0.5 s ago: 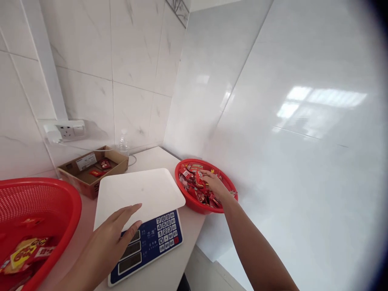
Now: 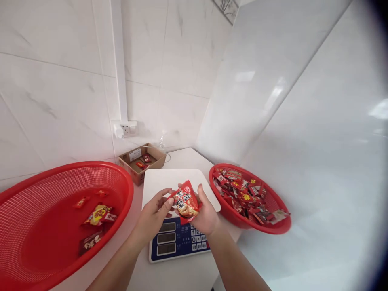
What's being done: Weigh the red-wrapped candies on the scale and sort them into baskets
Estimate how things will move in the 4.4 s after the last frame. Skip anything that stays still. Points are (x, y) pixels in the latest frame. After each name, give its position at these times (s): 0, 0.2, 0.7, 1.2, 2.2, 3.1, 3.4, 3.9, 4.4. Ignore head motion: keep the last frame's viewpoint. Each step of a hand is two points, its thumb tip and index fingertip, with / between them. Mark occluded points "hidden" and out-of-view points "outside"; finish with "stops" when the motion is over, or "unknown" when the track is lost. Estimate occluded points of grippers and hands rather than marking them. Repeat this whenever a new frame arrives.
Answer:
large red snack packet with picture: (186, 202) (181, 201) (176, 197) (182, 196) (203, 184) stops
dark red packet with white lettering: hidden hidden hidden hidden hidden hidden hidden (215, 189) (175, 193)
left hand: (174, 198)/(173, 190) (171, 193)/(172, 190) (171, 195)/(167, 187) (175, 198)/(169, 203) (166, 194)/(161, 183) (169, 194)/(164, 185) stops
right hand: (197, 181)/(180, 186) (193, 182)/(176, 187) (195, 187)/(178, 189) (194, 190)/(194, 197) (201, 181)/(204, 169) (237, 207)/(231, 194) (236, 190)/(236, 191) (212, 176)/(209, 177) (242, 194)/(243, 184)

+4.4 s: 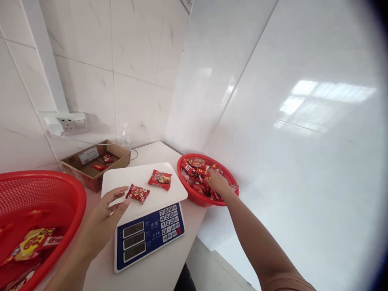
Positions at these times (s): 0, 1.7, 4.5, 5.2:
left hand: (131, 196)/(128, 189) (135, 200)/(132, 190) (134, 203)/(136, 194) (132, 201)/(132, 192)

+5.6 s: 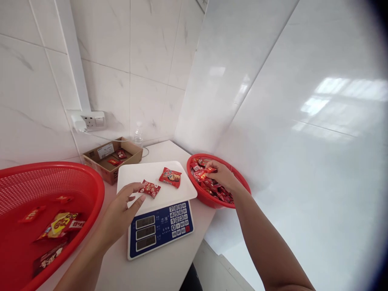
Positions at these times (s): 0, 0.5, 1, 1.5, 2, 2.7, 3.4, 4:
red packet with round white pattern: (200, 175) (167, 187) (166, 188) (166, 188) (166, 188) (166, 188) (166, 187) (201, 177)
small orange-red candy: (209, 171) (177, 178) (166, 172) (160, 186) stops
left hand: (144, 194)/(144, 186) (141, 193)/(142, 185) (140, 193)/(142, 185) (132, 186)/(131, 180) (116, 186)/(118, 178) (128, 186)/(128, 182) stops
right hand: (208, 174)/(208, 171) (176, 184)/(171, 180) (164, 180)/(164, 178) (193, 174)/(194, 165) (220, 189)/(223, 181) (221, 189)/(217, 184) (173, 189)/(170, 185) (210, 181)/(208, 181)

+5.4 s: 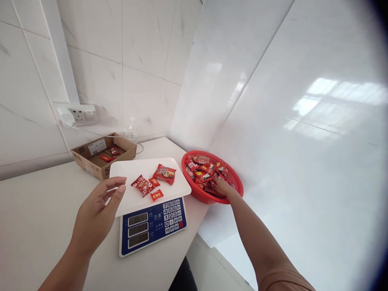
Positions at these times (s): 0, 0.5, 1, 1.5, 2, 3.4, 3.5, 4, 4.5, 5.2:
small red candy with white label: hidden hidden hidden (203, 169) (165, 192) stops
large red plastic basket: hidden (10, 215) (10, 215) (10, 215) (10, 215) outside outside outside stops
left hand: (125, 185)/(124, 180) (124, 185)/(123, 180) (125, 185)/(124, 181) (124, 186)/(124, 181) (122, 185)/(123, 181) (73, 237)/(62, 217) (85, 234)/(77, 215) (143, 234)/(142, 206) (170, 198)/(163, 185) (150, 180)/(150, 172)

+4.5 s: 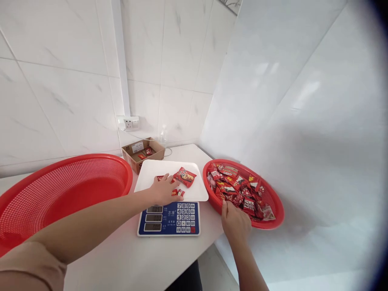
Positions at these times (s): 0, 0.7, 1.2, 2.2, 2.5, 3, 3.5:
dark red packet with white lettering: (159, 178) hidden hidden hidden hidden (102, 203) (102, 203)
small orange-red candy: (175, 192) (175, 192) (175, 192) (164, 183) hidden hidden hidden
small orange-red candy: (172, 182) (172, 182) (172, 182) (168, 180) (161, 179) hidden hidden
left hand: (183, 198)/(180, 185) (169, 178)/(171, 172) (136, 176)/(133, 174) (165, 184)/(166, 179) (161, 180)/(160, 178) (141, 185)/(146, 180) (185, 190)/(192, 190)

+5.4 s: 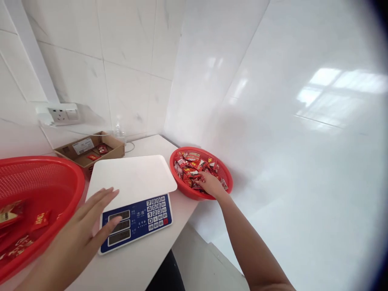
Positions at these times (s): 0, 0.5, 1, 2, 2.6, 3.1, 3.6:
red candy with white dots: hidden hidden (203, 173) (145, 177) stops
right hand: (199, 181)/(197, 173) (198, 183)/(200, 176) (203, 174)/(205, 175) (149, 176)/(146, 163) (203, 181)/(207, 170) (209, 179)/(212, 170) (208, 169)/(214, 159)

